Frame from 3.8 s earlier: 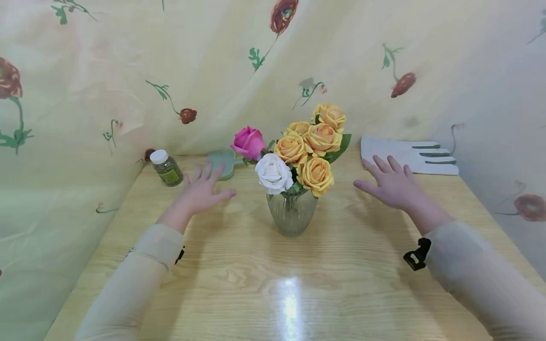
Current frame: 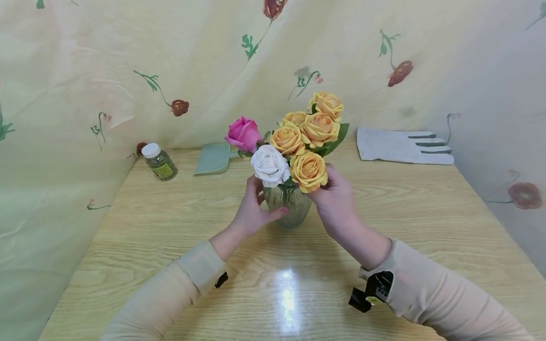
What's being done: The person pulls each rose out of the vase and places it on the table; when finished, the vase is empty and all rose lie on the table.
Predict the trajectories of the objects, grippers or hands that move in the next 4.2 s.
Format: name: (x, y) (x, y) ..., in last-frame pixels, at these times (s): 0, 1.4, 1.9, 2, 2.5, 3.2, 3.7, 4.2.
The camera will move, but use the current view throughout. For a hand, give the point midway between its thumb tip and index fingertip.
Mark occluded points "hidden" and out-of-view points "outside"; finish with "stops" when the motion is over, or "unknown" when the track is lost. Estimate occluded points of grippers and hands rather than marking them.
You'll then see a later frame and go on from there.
yellow rose: (309, 171) (328, 156) (366, 139) (371, 140) (409, 133) (456, 135) (458, 138) (494, 133)
right hand: (311, 175) (326, 156) (357, 145) (361, 145) (392, 144) (430, 141) (437, 140) (470, 137)

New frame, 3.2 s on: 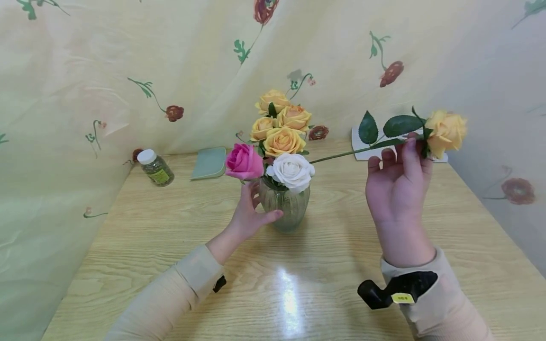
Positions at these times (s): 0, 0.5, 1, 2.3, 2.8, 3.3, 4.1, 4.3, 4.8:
yellow rose: (444, 133) (447, 135) (481, 129) (397, 151) (378, 157) (366, 164) (365, 169) (361, 170) (332, 172)
right hand: (419, 139) (426, 137) (458, 134) (396, 161) (384, 168) (376, 173) (376, 178) (371, 179) (341, 182)

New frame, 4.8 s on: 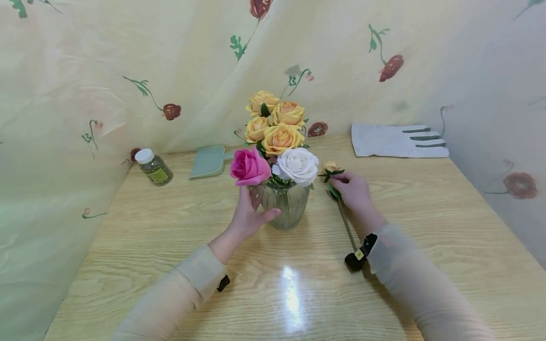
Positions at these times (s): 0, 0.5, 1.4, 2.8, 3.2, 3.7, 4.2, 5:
yellow rose: (332, 169) (325, 173) (320, 176) hidden hidden hidden hidden hidden
white rose: (298, 166) (298, 166) (298, 166) (298, 164) (298, 165) (301, 163) (311, 154) (316, 149)
right hand: (340, 178) (333, 183) (331, 180) (304, 174) (303, 171) (305, 169) (312, 162) (318, 156)

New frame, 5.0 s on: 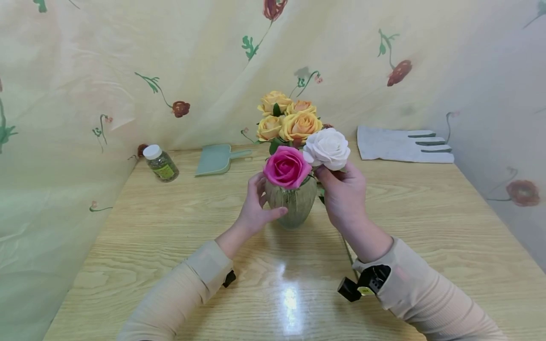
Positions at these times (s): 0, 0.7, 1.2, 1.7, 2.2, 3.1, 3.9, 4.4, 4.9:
white rose: (327, 150) (321, 151) (337, 131) (355, 122) (355, 116) (390, 97) (359, 99) (404, 62) (450, 55)
right hand: (328, 157) (322, 157) (331, 145) (345, 137) (345, 135) (369, 122) (346, 124) (378, 100) (413, 91)

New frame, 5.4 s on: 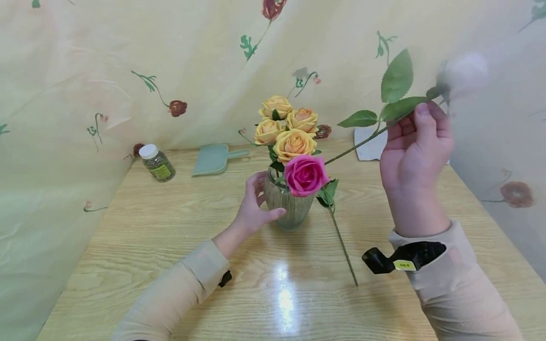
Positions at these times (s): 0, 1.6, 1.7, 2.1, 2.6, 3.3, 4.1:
white rose: (463, 76) hidden (422, 130) (381, 149) (356, 167) (349, 174) (347, 177)

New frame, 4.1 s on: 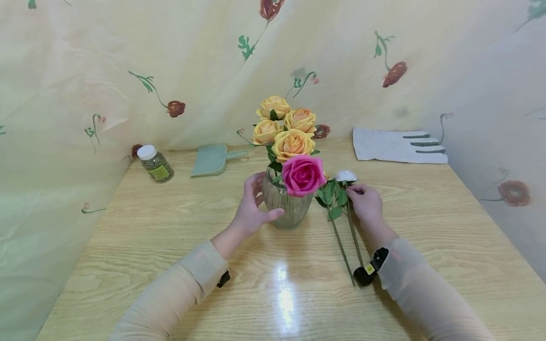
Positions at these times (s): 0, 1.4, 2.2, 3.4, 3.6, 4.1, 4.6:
right hand: (358, 189) (349, 169) (324, 180) (297, 177) (295, 176) (300, 174) (304, 174)

